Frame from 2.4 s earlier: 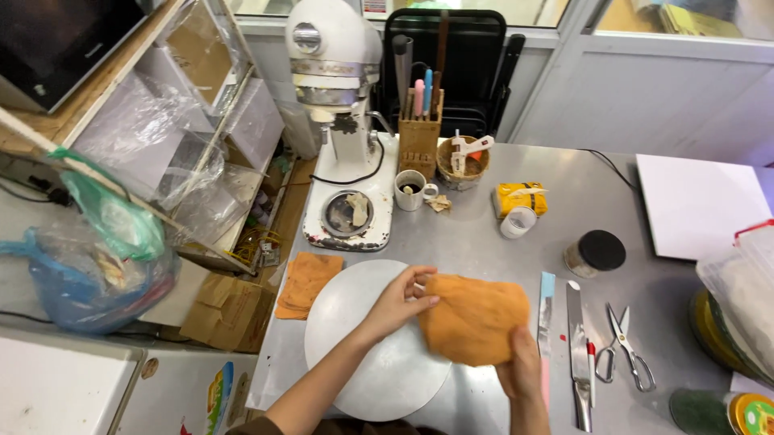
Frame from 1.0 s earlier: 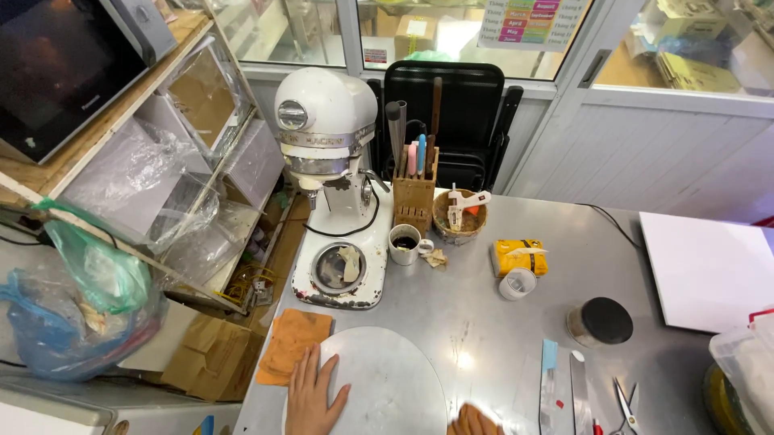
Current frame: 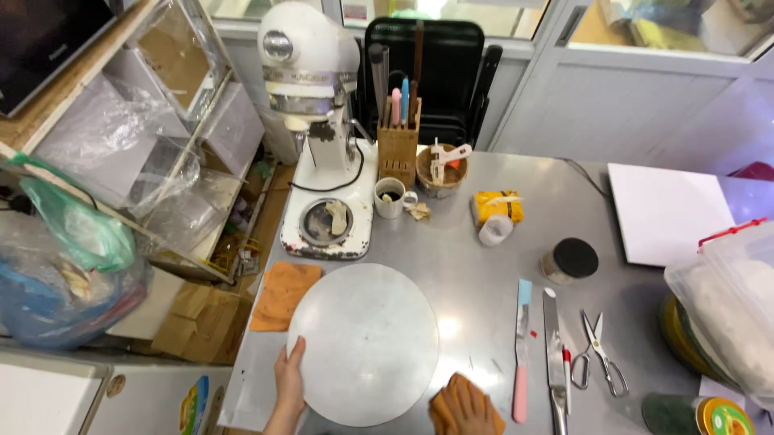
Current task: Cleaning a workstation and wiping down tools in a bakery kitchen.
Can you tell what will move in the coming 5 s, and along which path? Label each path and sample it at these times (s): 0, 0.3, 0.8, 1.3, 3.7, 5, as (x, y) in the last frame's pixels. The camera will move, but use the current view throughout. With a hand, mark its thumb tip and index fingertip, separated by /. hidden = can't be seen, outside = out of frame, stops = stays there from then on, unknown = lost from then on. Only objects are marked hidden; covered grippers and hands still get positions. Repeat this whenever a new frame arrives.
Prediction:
orange cleaning cloth: (464, 408) (481, 368) (326, 372) (312, 373) hidden (316, 392)
round metal cake turntable: (363, 343) (389, 317) (384, 298) stops
pink-handled icing spatula: (521, 350) (521, 350) (521, 350) (521, 350) (539, 299) (419, 327)
beige paper tissue: hidden hidden hidden hidden (505, 220) (402, 222)
left hand: (302, 339)/(306, 336) (330, 310)/(328, 306) outside outside (488, 229)/(476, 215) (404, 229)/(406, 227)
right hand: (445, 403)/(447, 387) (468, 369)/(479, 351) (320, 368)/(331, 343) (315, 373)/(311, 340) (502, 363)/(507, 357) (418, 371)/(425, 360)

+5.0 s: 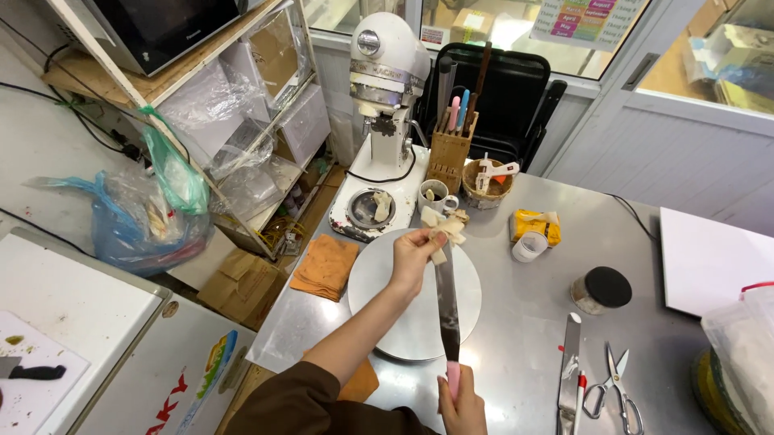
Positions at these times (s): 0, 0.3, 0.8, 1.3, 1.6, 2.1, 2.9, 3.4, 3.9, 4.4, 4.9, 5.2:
orange cleaning cloth: (356, 381) (356, 381) (356, 381) (356, 381) (356, 381) (356, 381) (365, 380) (491, 394) (486, 394) (513, 397) (503, 286) (469, 244)
pink-handled icing spatula: (449, 321) (506, 325) (545, 280) (524, 292) (524, 293) (534, 338) (567, 349) (595, 431) (507, 419) (517, 374) (497, 323) (463, 327)
beige paper tissue: (443, 230) (445, 251) (477, 332) (456, 329) (443, 302) (367, 206) (369, 212) stops
left hand: (444, 236)/(445, 236) (439, 266)/(438, 261) (453, 345)/(467, 341) (451, 317)/(460, 329) (439, 301)/(429, 296) (371, 209)/(357, 206) (389, 427)/(398, 378) (515, 426)/(533, 389) (484, 381)/(467, 349) (514, 392)/(517, 388) (504, 274)/(507, 270) (464, 232)/(466, 228)
right hand: (440, 379)/(448, 369) (467, 375)/(471, 378) (499, 331)/(492, 322) (489, 345)/(480, 338) (500, 347)/(482, 341) (535, 394)/(503, 388) (564, 392)/(540, 387) outside outside (504, 423)/(487, 429) (486, 359)/(478, 375) (462, 381)/(450, 402)

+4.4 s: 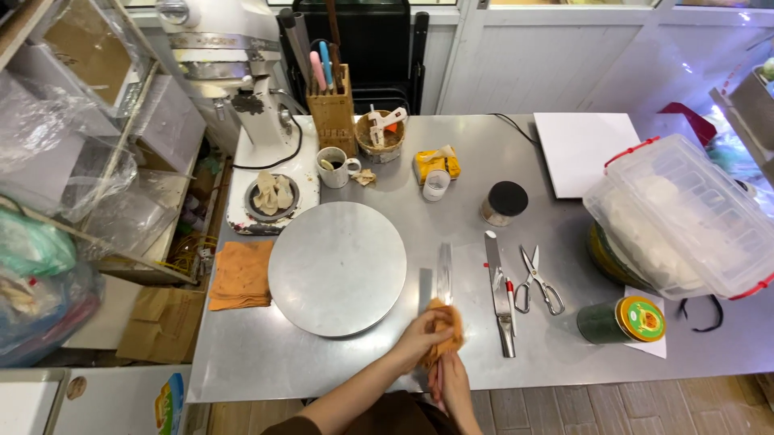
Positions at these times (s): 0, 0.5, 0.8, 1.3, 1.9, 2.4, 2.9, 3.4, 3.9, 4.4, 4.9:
orange cleaning cloth: (443, 332) (409, 235) (367, 202) (294, 262) (372, 360) (443, 293) (441, 338) (377, 309) (379, 293) (398, 296) (408, 304)
pink-handled icing spatula: (443, 311) (407, 276) (377, 290) (368, 286) (328, 295) stops
long steel knife: (498, 292) (498, 292) (498, 292) (498, 292) (503, 291) (503, 309) (486, 321) (450, 318) (464, 308) (467, 309) (467, 330)
left hand: (449, 322)/(451, 318) (417, 219)/(418, 215) (370, 189)/(372, 183) (286, 269)/(298, 251) (328, 368)/(349, 352) (397, 281)/(421, 274) (401, 310)/(413, 268) (356, 278)/(352, 246) (364, 266)/(378, 256) (375, 275)/(392, 277) (396, 285)/(407, 279)
right hand: (447, 351)/(435, 361) (416, 304)/(413, 321) (400, 331)/(394, 353) (386, 315)/(393, 300) (506, 333)/(512, 316) (508, 335)/(501, 326) (508, 347)/(498, 346) (488, 344)/(484, 321) (504, 336)/(501, 313) (508, 338)/(501, 318) (507, 345)/(511, 357)

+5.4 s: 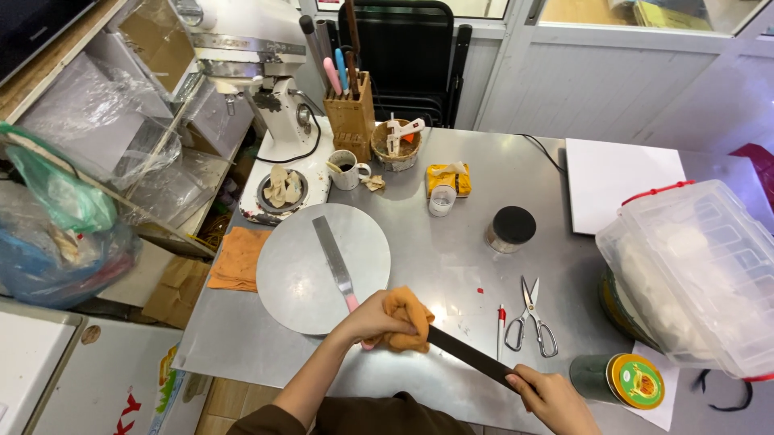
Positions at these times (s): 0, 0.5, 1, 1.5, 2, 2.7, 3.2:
orange cleaning cloth: (406, 320) (394, 337) (352, 319) (399, 313) (405, 353) (391, 353) (396, 346)
long steel knife: (472, 358) (508, 381) (482, 368) (507, 320) (510, 305) (543, 299) (530, 289)
steel scissors: (530, 314) (530, 314) (530, 314) (530, 314) (530, 314) (558, 302) (546, 278)
clear plastic scraper with red mark: (468, 288) (468, 288) (468, 288) (468, 288) (468, 288) (468, 288) (440, 292)
left hand: (416, 328)/(424, 313) (401, 345)/(410, 330) (366, 325)/(369, 312) (377, 290)/(399, 287) (397, 340)/(411, 341) (388, 338)/(397, 339) (382, 336)/(394, 333)
right hand: (511, 374)/(519, 387) (529, 402)/(532, 408) (506, 400)/(495, 387) (507, 380)/(530, 354) (482, 349)/(515, 348) (494, 332)/(522, 316) (449, 300)/(462, 296)

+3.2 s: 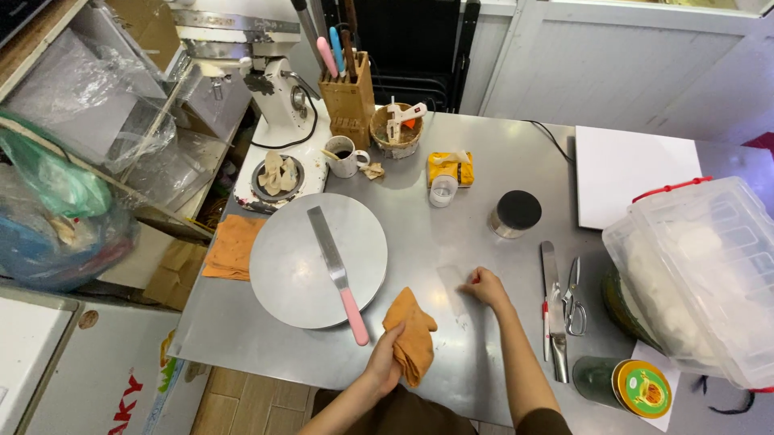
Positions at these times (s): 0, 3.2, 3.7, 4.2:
orange cleaning cloth: (411, 334) (280, 274) (492, 327) (304, 291)
clear plastic scraper with red mark: (461, 284) (491, 425) (492, 376) (493, 322)
left hand: (398, 324)/(409, 320) (303, 295)/(282, 277) (497, 352)/(510, 319) (310, 305)/(306, 285)
right hand: (465, 288)/(478, 286) (497, 423)/(495, 420) unknown

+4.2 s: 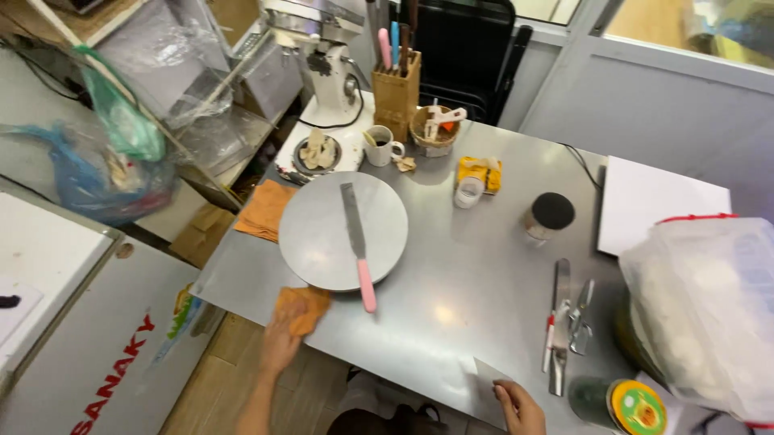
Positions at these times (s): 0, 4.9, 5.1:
orange cleaning cloth: (301, 309) (484, 374) (404, 332)
left hand: (305, 325)/(304, 303) (473, 398)/(495, 386) (401, 358)/(412, 335)

